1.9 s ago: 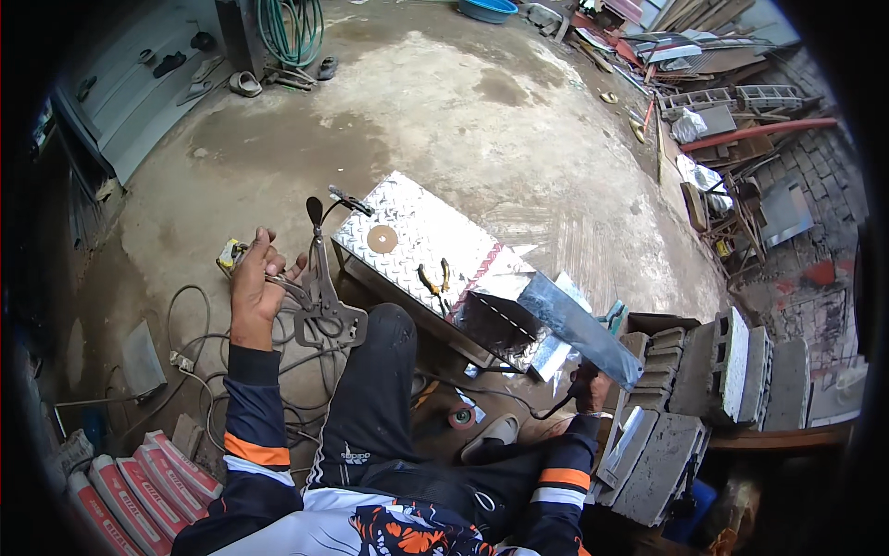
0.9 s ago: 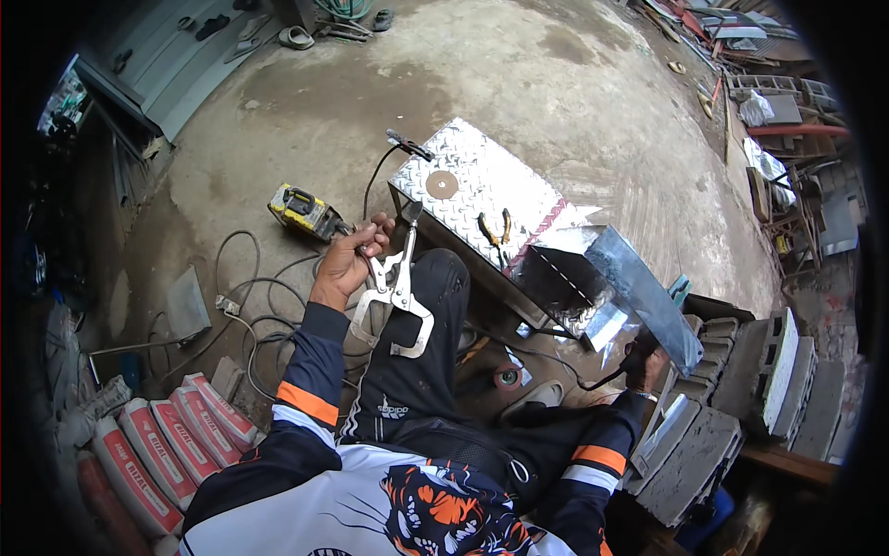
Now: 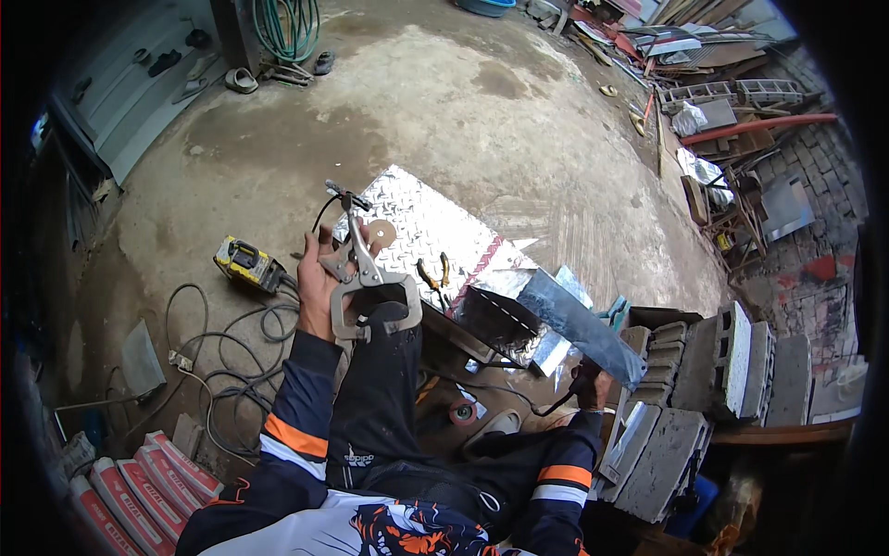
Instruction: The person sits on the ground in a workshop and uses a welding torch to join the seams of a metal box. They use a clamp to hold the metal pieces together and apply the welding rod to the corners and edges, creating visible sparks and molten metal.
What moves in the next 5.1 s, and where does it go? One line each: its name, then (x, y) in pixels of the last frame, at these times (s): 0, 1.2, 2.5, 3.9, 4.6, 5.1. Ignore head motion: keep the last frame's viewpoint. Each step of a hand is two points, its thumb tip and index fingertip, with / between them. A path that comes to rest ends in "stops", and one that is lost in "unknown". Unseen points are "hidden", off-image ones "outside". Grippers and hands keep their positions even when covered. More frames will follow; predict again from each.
metal locking C-clamp pliers: (365, 271) (526, 224) (525, 250) (522, 291) (500, 277) (495, 278)
bent sheet metal piece: (553, 316) (563, 336) (548, 345) (543, 384) (571, 312) (565, 303)
teal welding electrode holder with cable: (615, 316) (617, 322) (608, 321) (610, 348) (606, 265) (596, 253)
left hand: (308, 232)/(327, 227) (500, 153)/(520, 168) (542, 188)/(555, 210) (551, 220)/(570, 242) (467, 224)/(483, 230) (469, 228)/(482, 231)
right hand: (591, 358)/(586, 357) (585, 366)/(596, 356) (600, 365)/(595, 351) (603, 372)/(577, 367) (628, 293)/(607, 288) (626, 264)/(605, 262)

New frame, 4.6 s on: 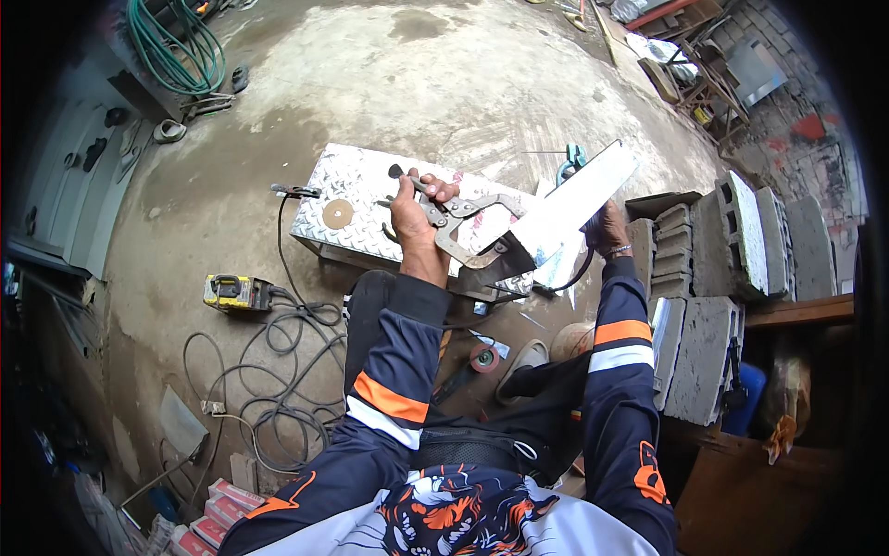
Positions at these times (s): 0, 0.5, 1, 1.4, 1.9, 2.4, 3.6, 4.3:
metal locking C-clamp pliers: (453, 215) (449, 218) (463, 229) (478, 230) (475, 235) (472, 238) (494, 274) (454, 256)
bent sheet metal piece: (546, 227) (538, 219) (566, 231) (568, 231) (559, 239) (554, 242) (567, 247) (554, 245)
teal welding electrode holder with cable: (572, 167) (559, 157) (666, 210) (675, 252) (649, 222) (642, 210) (643, 207) (630, 193)
left hand: (400, 175)/(418, 175) (404, 178)/(417, 177) (412, 187)/(423, 188) (416, 200)/(429, 209) (393, 207)/(419, 211) (398, 206)/(428, 223) (539, 318)/(530, 241) (556, 309)/(516, 260)
right hand: (604, 189)/(582, 190) (594, 160)/(572, 164) (647, 212)/(645, 201) (606, 240)/(654, 230) (587, 210)/(629, 195) (591, 210)/(618, 185) (588, 204)/(617, 193) (566, 193)/(605, 187)

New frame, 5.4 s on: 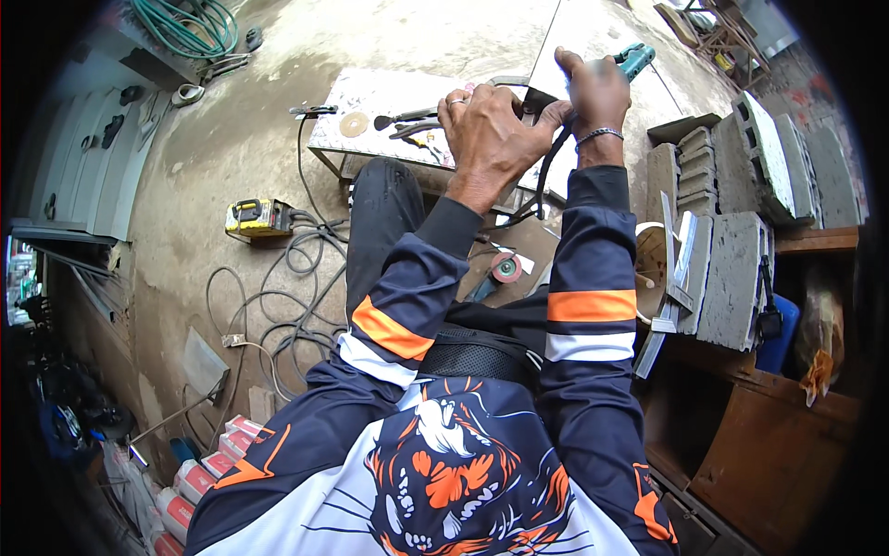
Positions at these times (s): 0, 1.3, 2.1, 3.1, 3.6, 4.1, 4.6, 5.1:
metal locking C-clamp pliers: (442, 113) (438, 54) (439, 57) (429, 59) (430, 53) (437, 49) (435, 49) (444, 49)
bent sheet metal piece: (550, 92) (535, 80) (532, 80) (527, 79) (528, 72) (531, 71) (529, 69) (525, 67)
teal welding electrode holder with cable: (629, 64) (675, 39) (561, 9) (551, 10) (548, 5) stops
left hand: (572, 115)/(521, 109) (553, 98)/(512, 82) (545, 115)/(507, 73) (536, 108)/(501, 64) (545, 99)/(506, 61) (544, 100)/(508, 63) (541, 98)/(504, 55) (539, 93)/(498, 48)
right hand: (559, 53)/(605, 61) (615, 90)/(641, 50) (562, 90)/(557, 35) (557, 89)/(552, 36) (557, 87)/(555, 36) (553, 91)/(556, 39) (548, 90)/(554, 35) (546, 87)/(555, 35)

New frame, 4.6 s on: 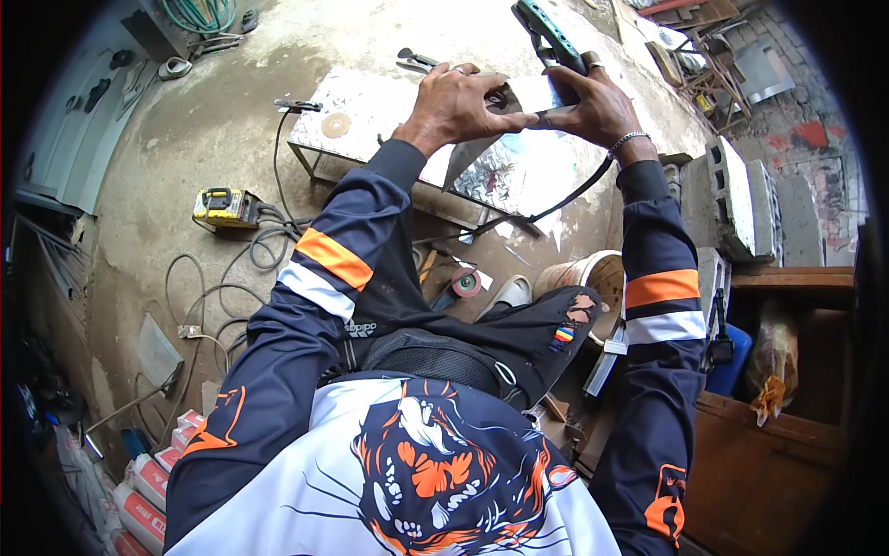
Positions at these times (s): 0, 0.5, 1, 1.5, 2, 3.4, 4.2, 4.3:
metal locking C-clamp pliers: (438, 67) (446, 68) (457, 67) (451, 67) (454, 65) (442, 73) (426, 91) (421, 87)
left hand: (530, 130)/(501, 82) (529, 125)/(496, 75) (528, 132)/(494, 87) (530, 123)/(495, 80) (529, 121)/(488, 59) (431, 71)/(442, 50) (409, 82)/(414, 73) (401, 87)/(408, 76)

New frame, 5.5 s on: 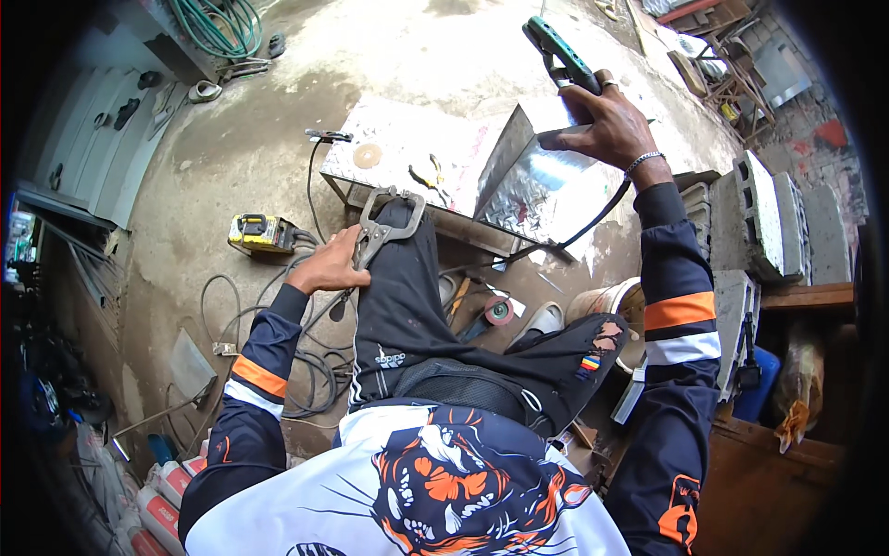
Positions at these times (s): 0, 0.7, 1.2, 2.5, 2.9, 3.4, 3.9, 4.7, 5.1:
metal locking C-clamp pliers: (371, 242) (432, 103) (450, 99) (471, 104) (483, 97) (475, 98) (447, 120) (493, 122) (490, 119)
bent sheet metal piece: (528, 128) (526, 125) (522, 122) (530, 132) (534, 134) (529, 130) (516, 119) (543, 150) (541, 143)
teal welding electrode holder with cable: (561, 54) (561, 52) (555, 51) (563, 59) (565, 62) (562, 55) (555, 49) (571, 69) (565, 62)
left hand: (368, 276)/(357, 226) (415, 94)/(442, 83) (438, 88)/(465, 83) (452, 94)/(487, 94) (473, 83)/(501, 87) (462, 85)/(496, 83) (457, 137)/(467, 107) (490, 114)/(515, 106) (478, 113)/(510, 104)
right hand: (548, 144)/(568, 99) (546, 143)/(568, 100) (544, 141)/(565, 96) (553, 152)/(569, 102) (556, 157)/(571, 103) (554, 149)/(566, 95) (545, 131)/(559, 81) (561, 167)/(573, 111) (562, 158)/(571, 103)

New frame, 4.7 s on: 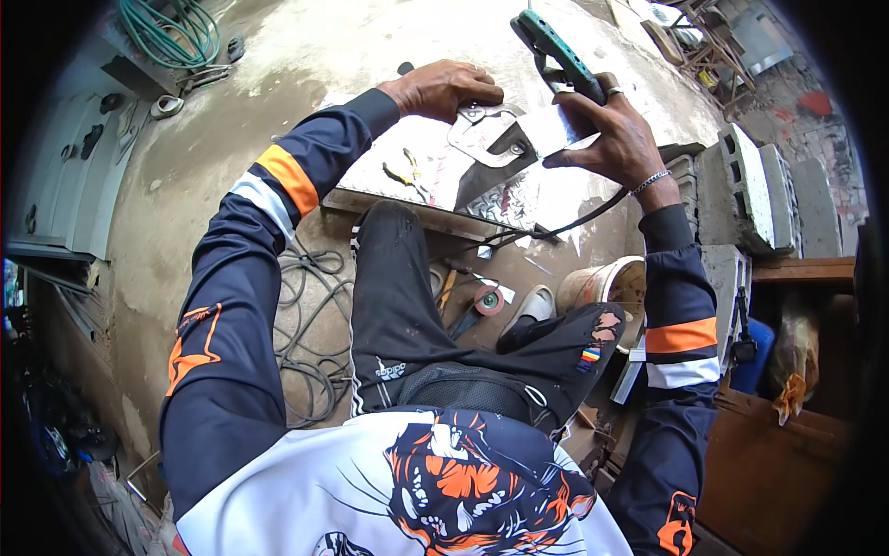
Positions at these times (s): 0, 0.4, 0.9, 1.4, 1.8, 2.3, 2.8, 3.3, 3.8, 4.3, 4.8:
metal locking C-clamp pliers: (472, 114) (469, 111) (456, 102) (448, 104) (447, 105) (442, 105) (442, 96) (445, 95) (446, 95) (444, 91) (449, 97)
bent sheet metal piece: (531, 145) (528, 137) (511, 122) (506, 112) (505, 113) (499, 109) (502, 104) (502, 101) (502, 103) (502, 99) (516, 117)
teal welding electrode holder with cable: (558, 56) (551, 47) (540, 36) (535, 29) (535, 29) (531, 24) (529, 23) (529, 22) (532, 19) (549, 10) (676, 42)
left hand: (469, 105)/(495, 95) (456, 105)/(490, 94) (473, 103)/(481, 84) (474, 145)/(482, 80) (483, 126)/(490, 84) (434, 140)/(476, 87) (500, 78)/(464, 84) (514, 70)/(484, 76) (523, 75)/(486, 85) (520, 74)/(504, 64) (527, 74)/(477, 84)
right hand: (551, 162)/(562, 100) (552, 152)/(558, 92) (538, 139)/(550, 83) (532, 128)/(545, 75) (535, 125)/(541, 70) (527, 123)/(539, 69) (525, 121)/(538, 69) (524, 119)/(540, 69) (530, 123)/(537, 61) (525, 117)/(535, 32) (593, 87)/(643, 38)

